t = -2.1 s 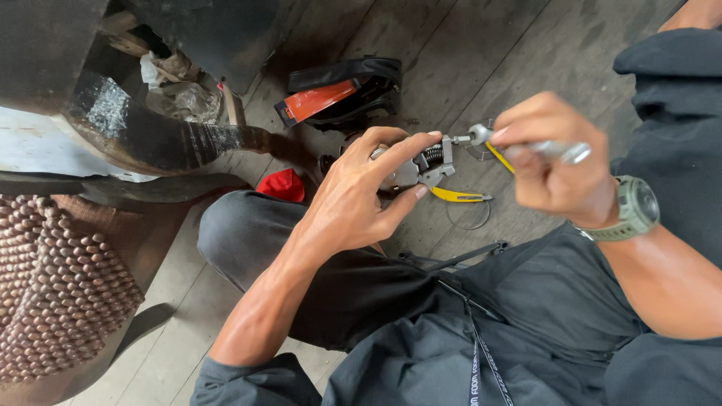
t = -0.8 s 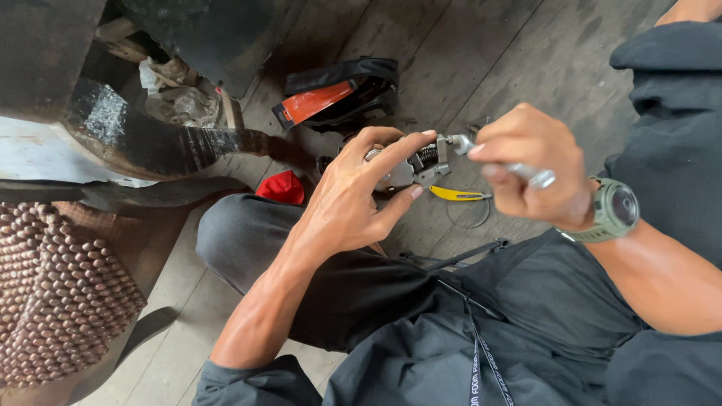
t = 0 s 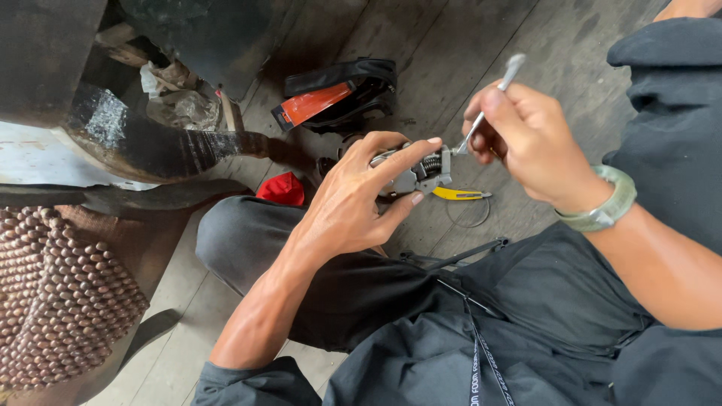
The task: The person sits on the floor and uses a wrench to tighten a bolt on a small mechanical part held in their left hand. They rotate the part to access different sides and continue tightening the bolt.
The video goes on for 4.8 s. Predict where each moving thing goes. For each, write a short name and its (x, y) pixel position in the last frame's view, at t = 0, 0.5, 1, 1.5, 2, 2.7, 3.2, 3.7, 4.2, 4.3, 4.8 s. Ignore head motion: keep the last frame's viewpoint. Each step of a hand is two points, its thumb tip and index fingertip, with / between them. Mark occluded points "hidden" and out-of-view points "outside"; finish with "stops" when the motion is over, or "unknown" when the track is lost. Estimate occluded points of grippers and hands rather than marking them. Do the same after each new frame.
silver combination wrench: (490, 105) (510, 145) (503, 129) (519, 94) (497, 168) (510, 92) (497, 164) (487, 168) (476, 114) (495, 99) (496, 173)
right hand: (485, 97)/(472, 119) (495, 148)/(482, 139) (488, 132)/(473, 130) (519, 85)/(496, 107) (484, 173)/(472, 150) (512, 79)/(488, 109) (486, 169)/(472, 149) (474, 171)/(462, 152) (477, 94)/(464, 130) (494, 86)/(475, 115) (482, 177)/(469, 153)

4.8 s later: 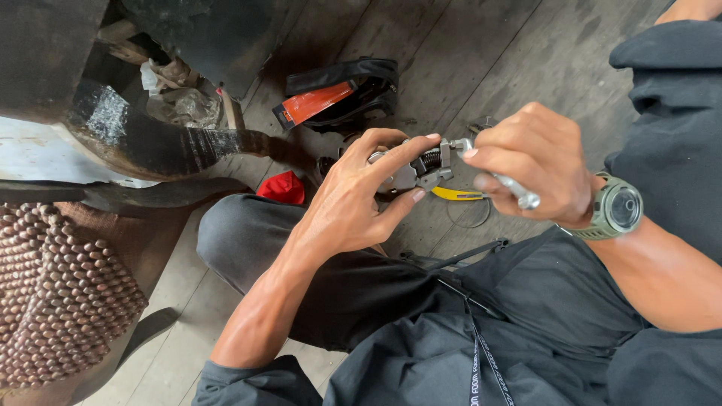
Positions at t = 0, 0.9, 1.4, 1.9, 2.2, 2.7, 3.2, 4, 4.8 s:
silver combination wrench: (498, 175) (531, 91) (496, 172) (494, 106) (528, 93) (492, 172) (484, 109) (489, 175) (530, 131)
right hand: (483, 179)/(471, 154) (526, 87)/(499, 106) (483, 174)/(471, 153) (488, 98)/(468, 129) (522, 88)/(495, 111) (476, 176)/(467, 154) (483, 97)/(466, 127) (471, 175)/(466, 156) (508, 131)/(492, 131)

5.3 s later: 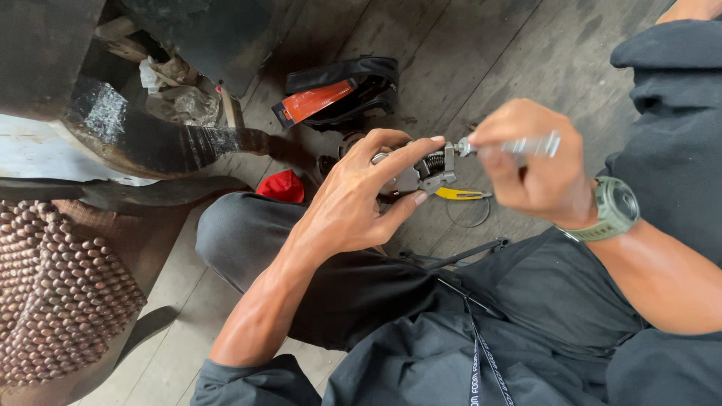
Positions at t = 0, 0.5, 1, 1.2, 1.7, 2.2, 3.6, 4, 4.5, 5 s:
silver combination wrench: (508, 147) (534, 97) (493, 179) (489, 179) (488, 112) (495, 170) (493, 176) (503, 121) (505, 117) (505, 109)
right hand: (487, 148)/(473, 141) (521, 94)/(498, 112) (471, 179)/(468, 158) (469, 177)/(463, 157) (488, 92)/(472, 126) (478, 171)/(465, 156) (475, 177)/(467, 157) (488, 125)/(470, 133) (488, 120)/(475, 139) (490, 107)/(479, 139)

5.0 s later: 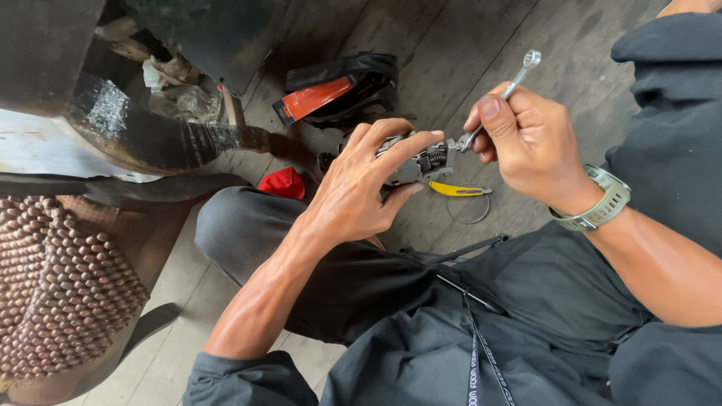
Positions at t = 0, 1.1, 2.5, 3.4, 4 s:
silver combination wrench: (500, 100) (629, 43) (599, 44) (591, 91) (552, 96)
metal mechanical part with spring: (415, 160) (433, 139) stops
small threaded bolt with nut: hidden (408, 117) (443, 72) (507, 110) (494, 109)
left hand: (414, 186)/(435, 136) (439, 147)/(422, 129) (440, 85)/(436, 68) (504, 123)/(528, 114) (504, 96)/(499, 101)
right hand: (484, 99)/(475, 131) (626, 30)/(578, 63) (597, 27)/(554, 48) (530, 110)/(513, 133) (516, 112)/(507, 118)

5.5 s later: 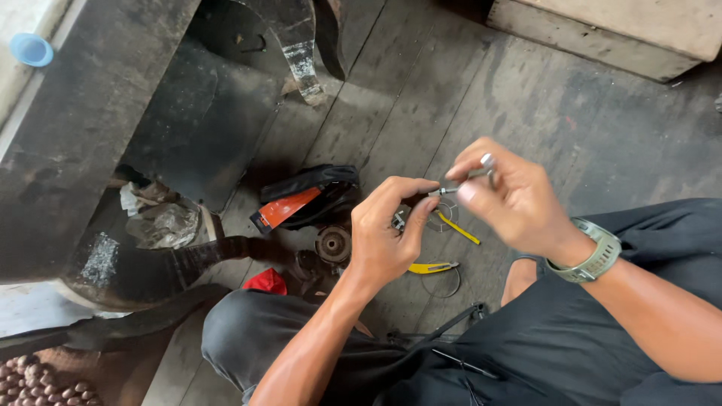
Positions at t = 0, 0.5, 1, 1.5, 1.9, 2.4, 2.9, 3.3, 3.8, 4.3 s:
silver combination wrench: (489, 171) (496, 154) (490, 149) (481, 161) (481, 165) (482, 170) (474, 185) (464, 213) (484, 159) (478, 162)
left hand: (432, 194)/(435, 185) (424, 195)/(427, 186) (428, 198)/(435, 188) (433, 202)/(442, 193) (434, 202)/(438, 195) (432, 201)/(440, 193) (430, 198)/(431, 200) (422, 192)/(420, 207) (424, 196)/(430, 189) (425, 201)/(434, 195)
right hand: (462, 186)/(454, 174) (501, 130)/(472, 161) (480, 155)/(464, 143) (466, 170)/(451, 152) (466, 175)/(453, 154) (465, 180)/(452, 158) (452, 193)/(444, 177) (444, 211)/(438, 202) (470, 163)/(461, 174) (468, 163)/(459, 179)

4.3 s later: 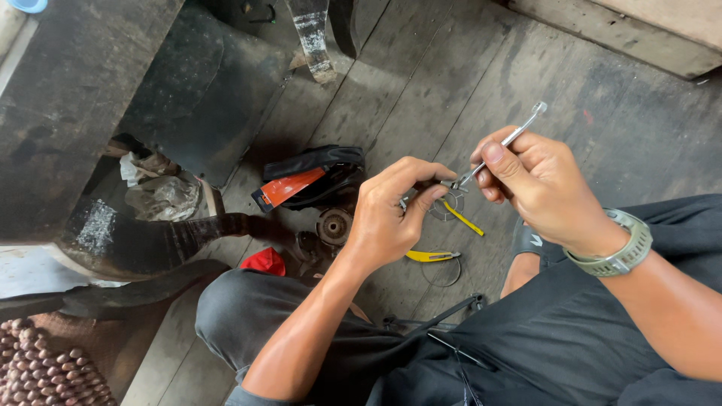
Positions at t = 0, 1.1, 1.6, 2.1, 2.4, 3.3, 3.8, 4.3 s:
silver combination wrench: (499, 148) (499, 158) (490, 184) (478, 204) (474, 209) (525, 141) (502, 149) (502, 157)
small threaded bolt with nut: (450, 184) (449, 184) (445, 178) (440, 171) (440, 172) (439, 171) (448, 186) (446, 185)
left hand: (441, 185)/(451, 179) (443, 186)/(452, 180) (442, 182)/(446, 175) (438, 178)/(440, 167) (435, 175)/(438, 174) (434, 178)/(433, 166) (442, 189)/(449, 180) (444, 192)/(450, 181)
right hand: (489, 147)/(476, 165) (481, 166)/(476, 173) (469, 187)/(465, 176) (457, 195)/(454, 184) (458, 195)/(451, 188) (503, 147)/(489, 152) (486, 151)/(473, 167) (480, 164)/(471, 174)

